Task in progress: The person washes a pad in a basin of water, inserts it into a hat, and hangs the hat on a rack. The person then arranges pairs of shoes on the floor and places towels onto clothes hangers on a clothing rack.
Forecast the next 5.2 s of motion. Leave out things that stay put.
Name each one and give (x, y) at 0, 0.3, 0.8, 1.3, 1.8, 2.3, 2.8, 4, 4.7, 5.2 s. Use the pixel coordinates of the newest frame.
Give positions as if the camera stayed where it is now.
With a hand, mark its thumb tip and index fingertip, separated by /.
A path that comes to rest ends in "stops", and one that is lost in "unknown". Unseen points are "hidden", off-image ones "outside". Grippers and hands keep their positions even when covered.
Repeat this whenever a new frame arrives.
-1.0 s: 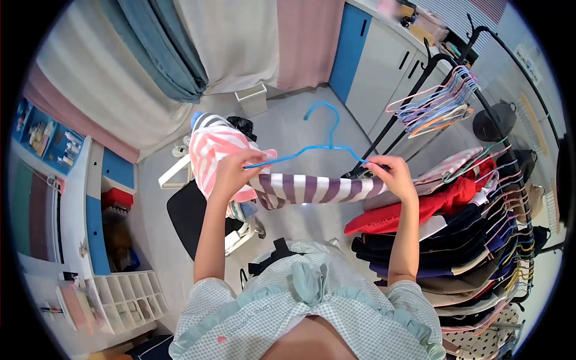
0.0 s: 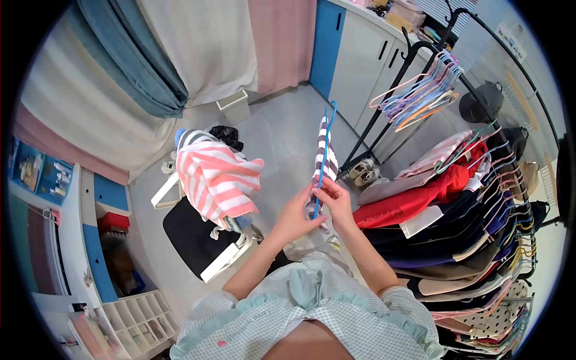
blue plastic hanger: (325, 157) (334, 167) (385, 162) (434, 132) (449, 105) (447, 101) (449, 103) (441, 106) (467, 134) (467, 133)
purple and white striped towel: (324, 164) (338, 165) (385, 166) (428, 141) (443, 121) (438, 124) (437, 121) (435, 123) (455, 143) (447, 144)
left hand: (322, 210)/(315, 183) (307, 220)/(314, 204) (349, 206)/(354, 194) (411, 164)/(417, 155) (433, 132)/(435, 120) (428, 128)/(426, 120) (420, 128)/(419, 115) (421, 134)/(421, 125) (438, 160)/(441, 152) (413, 128)/(418, 118)
right hand: (315, 191)/(316, 177) (313, 198)/(316, 189) (360, 189)/(362, 182) (418, 150)/(419, 141) (442, 121)/(444, 110) (436, 119)/(437, 111) (443, 120)/(459, 111) (435, 120)/(437, 114) (453, 147)/(463, 141) (441, 126)/(443, 112)

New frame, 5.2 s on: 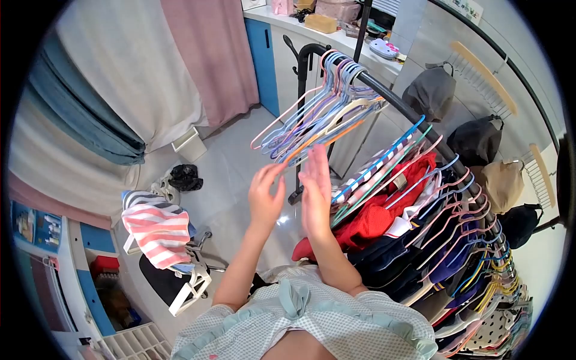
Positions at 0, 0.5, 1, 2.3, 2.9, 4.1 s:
pale pink wire hanger: (288, 113) (288, 113) (288, 113) (208, 197) (172, 225) (167, 196)
pink and white striped towel: (157, 234) (157, 234) (157, 234) (157, 234) (157, 234) (140, 225)
left hand: (280, 179)/(284, 165) (284, 165)/(286, 155) (287, 154)/(286, 145) (174, 250)/(173, 247) (164, 275)/(162, 270) (106, 233)/(115, 231)
right hand: (302, 176)/(321, 146) (290, 153)/(308, 133) (293, 145)/(308, 130) (191, 212)/(186, 193) (168, 237)/(173, 238) (165, 204)/(172, 205)

